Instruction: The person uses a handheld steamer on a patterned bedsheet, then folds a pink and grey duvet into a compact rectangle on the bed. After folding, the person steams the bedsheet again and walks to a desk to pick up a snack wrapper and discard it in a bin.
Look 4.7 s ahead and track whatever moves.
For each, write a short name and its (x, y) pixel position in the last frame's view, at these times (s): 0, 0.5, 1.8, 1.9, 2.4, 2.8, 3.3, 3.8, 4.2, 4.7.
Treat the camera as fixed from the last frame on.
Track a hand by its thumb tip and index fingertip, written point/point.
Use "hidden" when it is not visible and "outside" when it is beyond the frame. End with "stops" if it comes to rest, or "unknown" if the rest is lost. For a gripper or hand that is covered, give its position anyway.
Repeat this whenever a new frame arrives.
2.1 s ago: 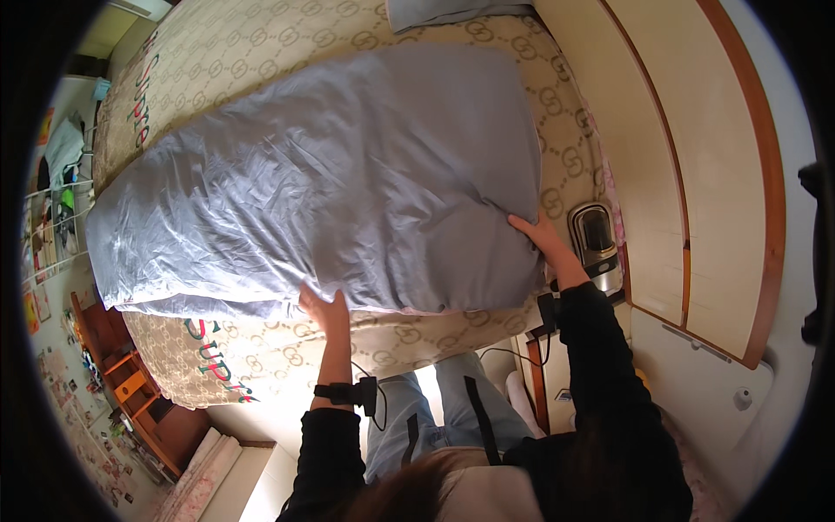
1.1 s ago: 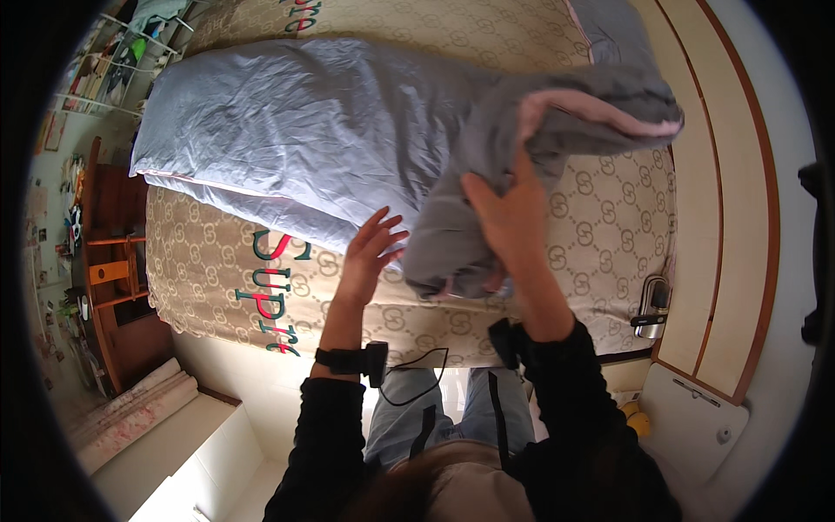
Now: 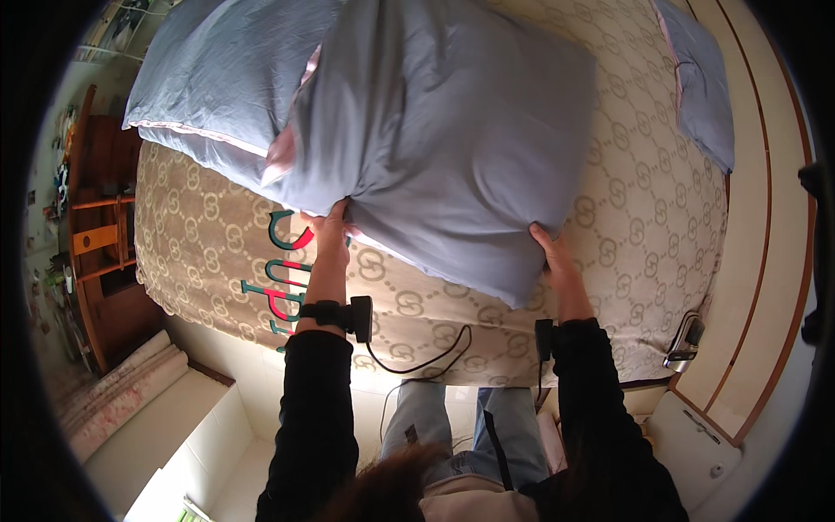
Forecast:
grey and pink duvet: (391, 130) (474, 128) (482, 167) (482, 167) (513, 167) (532, 163) (539, 158) (455, 160) (353, 157) (311, 149)
left hand: (346, 195)/(321, 199) (248, 220)/(236, 230) (411, 221)/(408, 180) (430, 219)/(431, 172) (474, 218)/(479, 161) (464, 202)/(473, 164) (463, 204)/(472, 163) (474, 206)/(474, 167) (208, 204)/(173, 218) (192, 209)/(192, 212)
right hand: (532, 225)/(542, 219) (678, 205)/(657, 161) (621, 234)/(619, 227) (628, 206)/(626, 198) (633, 96)/(641, 93) (605, 129)/(619, 104) (639, 116)/(652, 101) (548, 260)/(568, 228) (368, 261)/(357, 218) (319, 249)/(315, 210)

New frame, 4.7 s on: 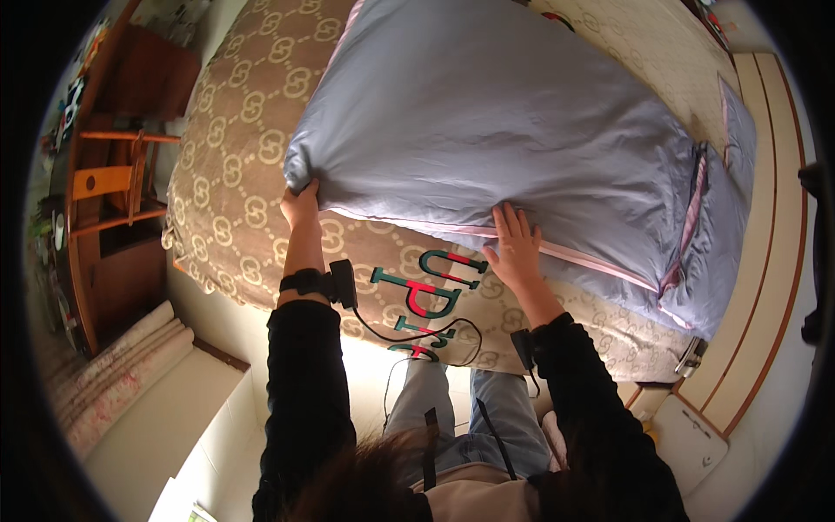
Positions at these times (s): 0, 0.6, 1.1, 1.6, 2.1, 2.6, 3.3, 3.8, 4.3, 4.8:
grey and pink duvet: (502, 144) (541, 169) (697, 252) (687, 265) (675, 260) (733, 299) (692, 262) (720, 270) (696, 250) (696, 253)
left hand: (310, 162)/(298, 166) (331, 141)/(331, 143) (682, 279)/(691, 269) (673, 299)/(665, 279) (681, 284)/(650, 262) (749, 298)/(742, 287) (677, 279)/(669, 273) (737, 261)/(730, 246) (700, 261)/(681, 251) (679, 252)/(698, 219)
right hand: (490, 246)/(500, 207) (475, 263)/(497, 220) (507, 318)/(513, 293) (657, 345)/(659, 340) (676, 330)/(684, 322) (675, 323)/(686, 311) (695, 346)/(695, 342) (696, 313)/(712, 301) (700, 299)/(713, 288) (701, 304)/(711, 292)

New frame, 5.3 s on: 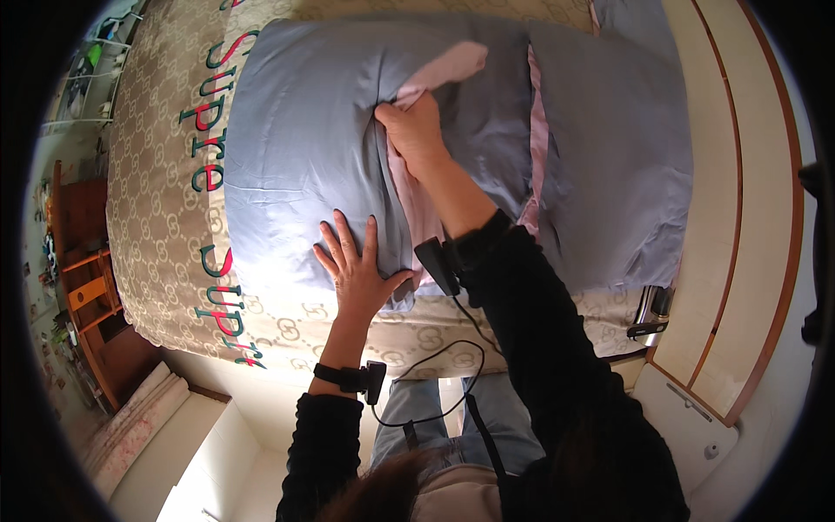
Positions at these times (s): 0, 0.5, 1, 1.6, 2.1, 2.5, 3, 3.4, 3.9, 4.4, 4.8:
grey and pink duvet: (450, 157) (458, 154) (470, 162) (470, 162) (493, 160) (468, 178) (270, 177) (319, 164) (338, 174) (338, 179) (414, 242)
left hand: (412, 271)/(373, 217) (398, 212)/(382, 156) (423, 214)/(397, 180) (568, 242)/(566, 203) (556, 236)/(561, 203) (499, 259)/(502, 222) (224, 289)/(223, 285) (257, 201)/(222, 193) (257, 224)/(245, 204) (252, 240)/(255, 228) (319, 296)/(318, 274)
right hand: (380, 105)/(388, 82) (410, 176)/(428, 154) (526, 245)/(524, 227) (651, 227)/(672, 215) (687, 246)/(675, 244) (605, 302)/(596, 283) (286, 278)/(270, 243) (386, 257)/(412, 211) (450, 186)/(485, 161) (421, 215)/(440, 198) (518, 290)/(528, 243)

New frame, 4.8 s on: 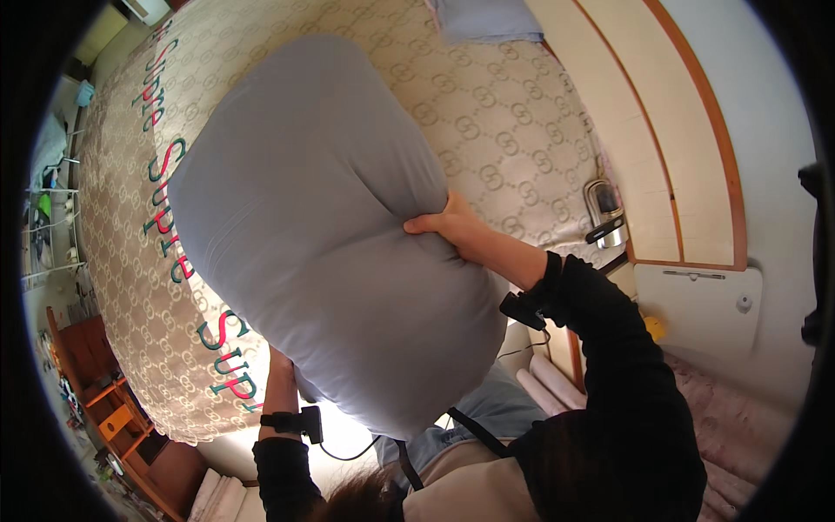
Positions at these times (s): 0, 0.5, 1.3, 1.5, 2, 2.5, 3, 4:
grey and pink duvet: (337, 235) (519, 107) (524, 113) (518, 114) (510, 102) stops
silver handheld steamer with black handle: (604, 215) (604, 215) (604, 215) (604, 215) (604, 215) (604, 215) (604, 215) (517, 302)
left hand: (297, 321)/(292, 307) (451, 192)/(420, 163) (467, 189)/(457, 185) (458, 204)/(443, 201) (414, 289)/(407, 285) (369, 388)/(363, 374) (428, 347)/(423, 335) (413, 334)/(408, 328)
right hand: (412, 224)/(416, 193) (616, 112)/(614, 99) (535, 184)/(545, 150) (522, 184)/(526, 152) (484, 134)/(489, 110) (461, 326)/(453, 312) (546, 288)/(542, 282) (519, 309)/(526, 324)

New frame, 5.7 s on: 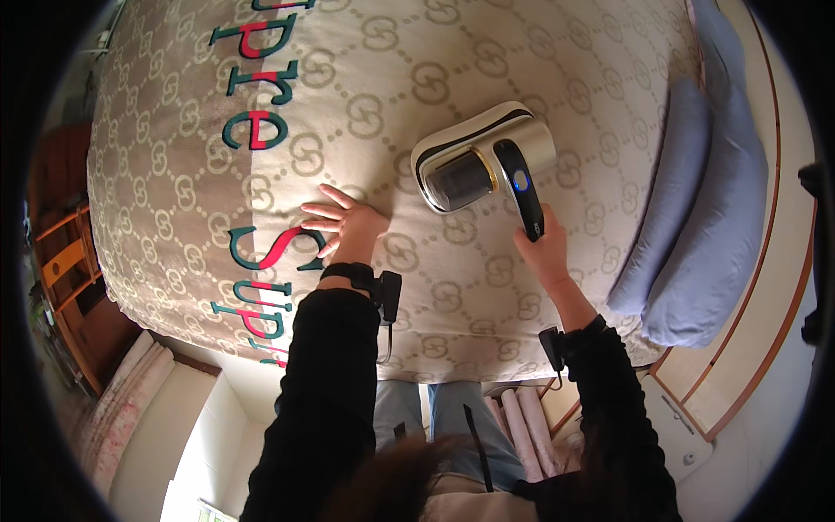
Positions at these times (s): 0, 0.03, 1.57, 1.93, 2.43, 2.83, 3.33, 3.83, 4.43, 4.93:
silver handheld steamer with black handle: (484, 159) (480, 155) (429, 107) outside (525, 114) (558, 15) (600, 129) (420, 106) (280, 168) (370, 259)
left hand: (375, 215)/(316, 195) (377, 212)/(316, 195) (351, 235)/(329, 206) (345, 248)/(327, 223) (331, 256)/(317, 227) (318, 257)/(302, 233) (320, 256)/(310, 234) (329, 254)/(312, 223) (369, 268)/(324, 246) (355, 315)/(308, 299)
right hand: (519, 220)/(528, 204) (515, 214)/(524, 197) (458, 169)/(472, 161) (422, 57)/(437, 64) (526, 174)/(536, 175) (554, 75)/(562, 82) (589, 194)/(596, 201) (464, 180)/(471, 166) (357, 178)/(364, 158) (441, 278)/(443, 267)

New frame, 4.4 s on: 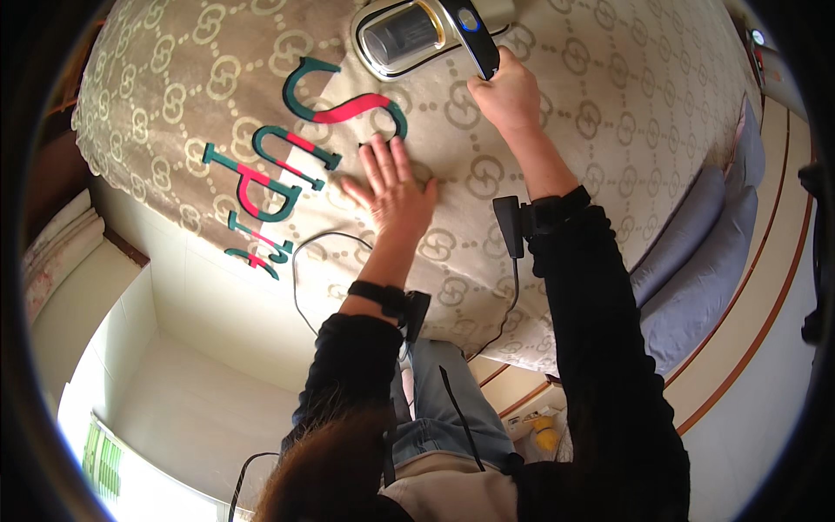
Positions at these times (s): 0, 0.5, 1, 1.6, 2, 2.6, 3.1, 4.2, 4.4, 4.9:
silver handheld steamer with black handle: (431, 26) (466, 164) (422, 199) (333, 193) (490, 275) (650, 163) (685, 62) (619, 203) (666, 125) (538, 263)
left hand: (426, 181)/(394, 135) (370, 230)/(325, 192) (351, 266)/(321, 227) (248, 249)/(246, 234) (306, 70)/(313, 60) (547, 104)/(569, 63) (542, 111)/(555, 62) (540, 108)/(553, 54) (542, 102)/(558, 50) (475, 167)/(511, 129)
right hand: (483, 87)/(497, 75) (511, 219)/(518, 209) (467, 243)/(472, 231) (370, 244)/(382, 230) (513, 319)/(523, 306) (633, 194)/(634, 196) (671, 83)/(672, 89) (608, 244)/(610, 244) (648, 159)/(648, 165) (518, 317)/(523, 312)

